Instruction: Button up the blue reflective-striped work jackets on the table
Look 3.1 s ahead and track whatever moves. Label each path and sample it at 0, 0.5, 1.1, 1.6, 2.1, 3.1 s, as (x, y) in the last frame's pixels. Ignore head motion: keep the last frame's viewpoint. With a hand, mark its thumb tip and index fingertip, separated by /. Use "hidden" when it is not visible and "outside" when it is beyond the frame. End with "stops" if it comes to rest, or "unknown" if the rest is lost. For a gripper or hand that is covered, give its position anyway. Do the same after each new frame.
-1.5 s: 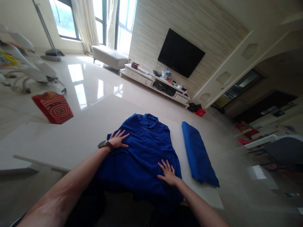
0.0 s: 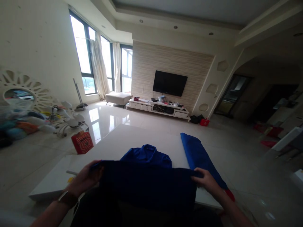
blue reflective-striped work jacket: (148, 177) (144, 168) (145, 171) (149, 173) (161, 180) (201, 155)
left hand: (101, 162)/(101, 162) (132, 174)/(135, 160) (126, 191)/(134, 175) (115, 171)/(121, 167) (134, 144)/(133, 145) (133, 161)/(133, 155)
right hand: (190, 175)/(190, 171) (162, 191)/(160, 171) (174, 204)/(164, 184) (184, 190)/(177, 186) (207, 162)/(206, 166) (193, 164)/(197, 162)

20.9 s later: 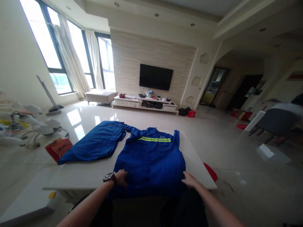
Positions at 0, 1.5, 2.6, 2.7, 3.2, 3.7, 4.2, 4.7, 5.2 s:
blue reflective-striped work jacket: (151, 161) (149, 155) (149, 149) (148, 153) (148, 155) (149, 151) stops
left hand: (127, 185)/(129, 178) (136, 170)/(134, 158) (137, 159)/(135, 151) (134, 165)/(133, 155) (143, 162)/(144, 158) (152, 156)/(154, 157) (148, 156)/(147, 158) (149, 155)/(149, 158) (144, 155)/(144, 155)
right hand: (182, 180)/(180, 172) (160, 174)/(163, 163) (157, 162)/(160, 154) (158, 170)/(161, 159) (150, 182)/(147, 172) (146, 180)/(142, 178) (148, 166)/(146, 166) (148, 156)/(148, 156) (147, 156)/(147, 155)

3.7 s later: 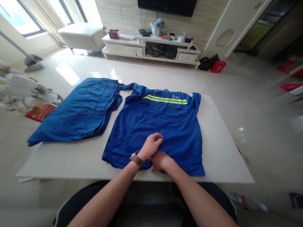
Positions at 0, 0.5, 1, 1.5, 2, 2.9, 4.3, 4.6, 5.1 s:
left hand: (162, 140)/(164, 141) (154, 146)/(154, 148) (157, 142)/(157, 144) (149, 141)/(149, 141) (150, 140)/(150, 141) (157, 143)/(154, 144) (156, 143)/(156, 141) stops
right hand: (153, 170)/(148, 164) (154, 157)/(153, 155) (156, 142)/(155, 141) (153, 144)/(153, 143) (155, 139)/(155, 142) (155, 139)/(156, 141) (159, 137)/(159, 139) stops

